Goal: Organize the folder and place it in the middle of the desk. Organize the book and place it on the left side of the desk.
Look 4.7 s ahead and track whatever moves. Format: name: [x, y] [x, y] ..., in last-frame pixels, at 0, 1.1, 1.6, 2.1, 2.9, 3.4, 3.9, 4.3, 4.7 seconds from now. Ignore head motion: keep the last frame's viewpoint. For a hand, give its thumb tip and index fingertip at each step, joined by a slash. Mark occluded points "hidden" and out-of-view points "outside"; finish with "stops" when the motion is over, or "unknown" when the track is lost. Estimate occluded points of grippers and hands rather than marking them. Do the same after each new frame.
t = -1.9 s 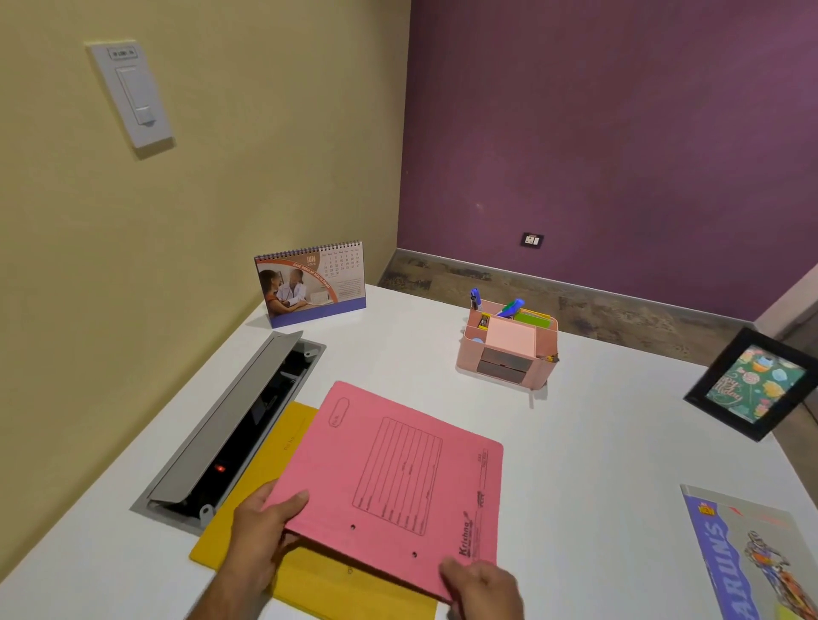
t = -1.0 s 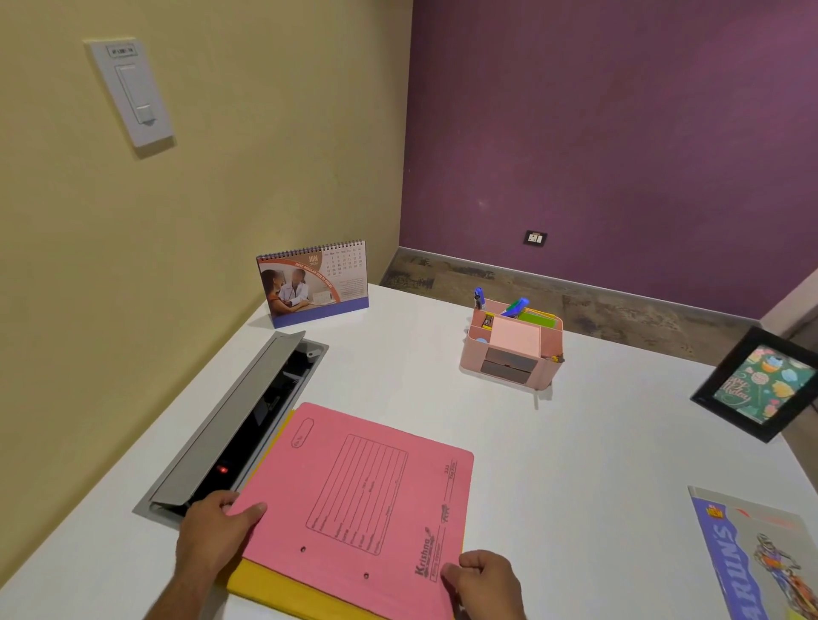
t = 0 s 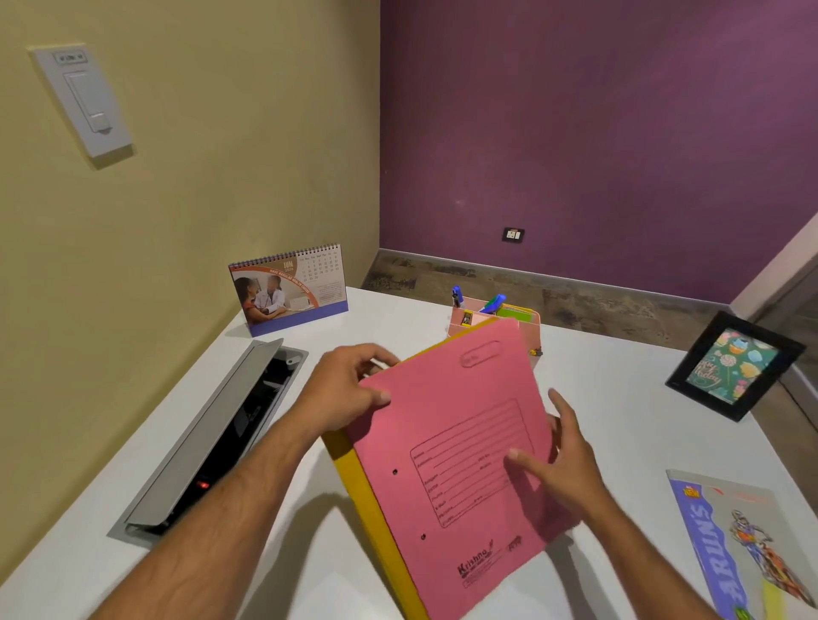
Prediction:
pink folder: [467, 463] [500, 434] [500, 435] [552, 416] [630, 381] [607, 392] stops
yellow folder: [373, 524] [509, 347] [511, 343] [578, 299] [717, 388] [680, 394] [677, 401] [683, 413] [683, 413]
grey notebook with motorbike cover: [744, 546] [744, 546] [744, 546] [744, 546] [744, 546] [744, 546] [744, 546] [744, 546] [755, 573]
left hand: [391, 401]/[399, 370] [429, 398]/[420, 378] [400, 461]/[412, 431] [467, 466]/[477, 452] [587, 403]/[585, 394] [567, 409]/[563, 404] [574, 411]/[550, 404] [674, 509]/[645, 501] [721, 564]/[690, 572]
right hand: [504, 454]/[537, 398] [545, 445]/[560, 420] [531, 505]/[535, 482] [602, 525]/[609, 500] [704, 459]/[701, 440] [675, 452]/[673, 445] [700, 447]/[727, 453] [748, 529]/[799, 547] [743, 566]/[803, 582]

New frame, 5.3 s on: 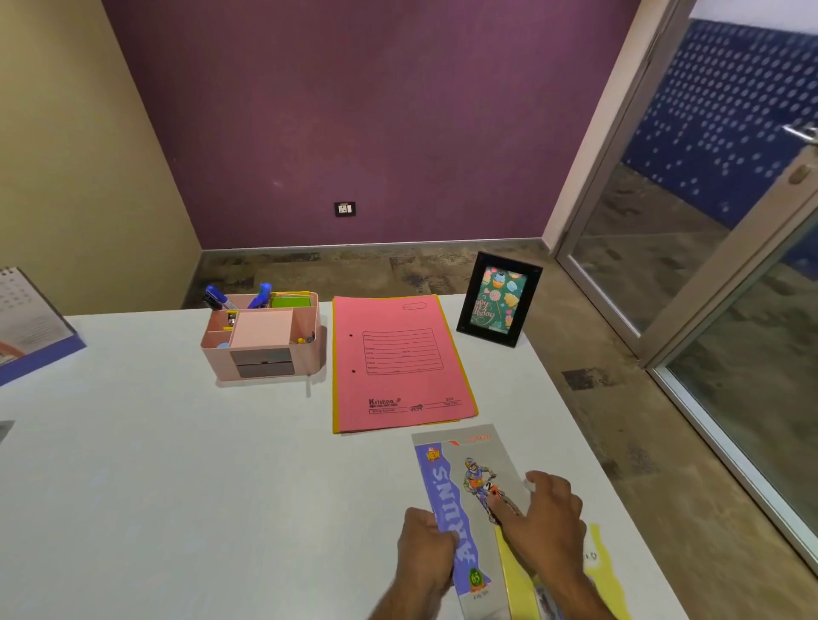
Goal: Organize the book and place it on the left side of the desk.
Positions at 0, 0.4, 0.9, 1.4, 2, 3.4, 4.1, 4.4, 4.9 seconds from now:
grey notebook with motorbike cover: [476, 505] [465, 515] [413, 505] [354, 523] [302, 478] [310, 504] [331, 495] [328, 489] [207, 406]
yellow notebook with headdress portrait: [562, 585] [558, 601] [536, 504] [472, 496] [344, 545] [298, 563] [320, 550] [318, 546] [205, 491]
left hand: [461, 531]/[442, 526] [442, 544]/[433, 529] [371, 516]/[373, 504] [301, 535]/[331, 493] [314, 536]/[316, 522] [223, 580]/[235, 560] [233, 609]/[242, 582] [221, 608]/[228, 587] [128, 582]/[138, 546]
right hand: [488, 502]/[530, 480] [488, 577]/[533, 543] [546, 518]/[542, 493] [401, 565]/[374, 556] [357, 550]/[310, 508] [348, 568]/[351, 535] [362, 582]/[359, 587] [361, 572]/[362, 580] [276, 551]/[259, 536]

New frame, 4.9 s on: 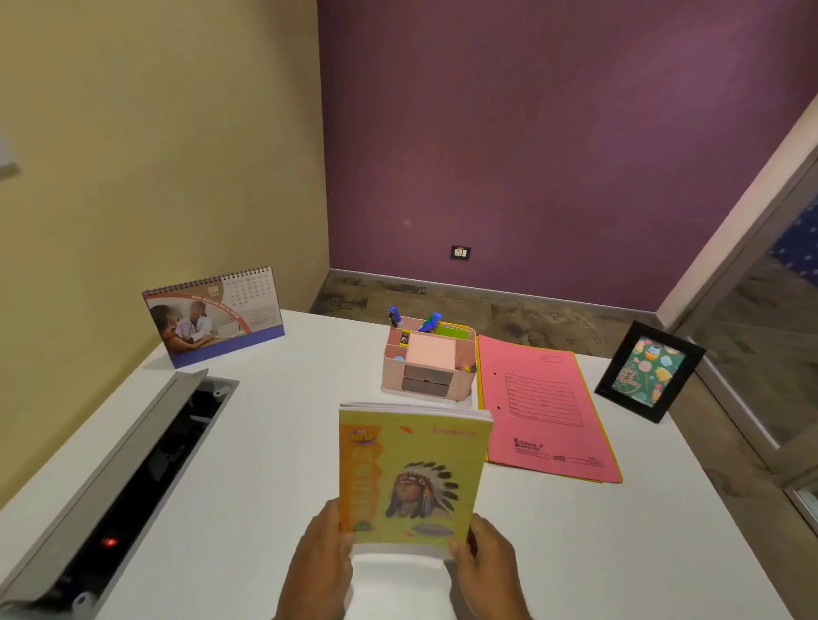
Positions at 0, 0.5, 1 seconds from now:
yellow notebook with headdress portrait: [412, 478] [324, 353] [320, 352]
left hand: [348, 534]/[359, 508] [269, 401]/[280, 377] [271, 379]/[283, 371]
right hand: [455, 550]/[445, 532] [358, 417]/[353, 407] [345, 395]/[341, 392]

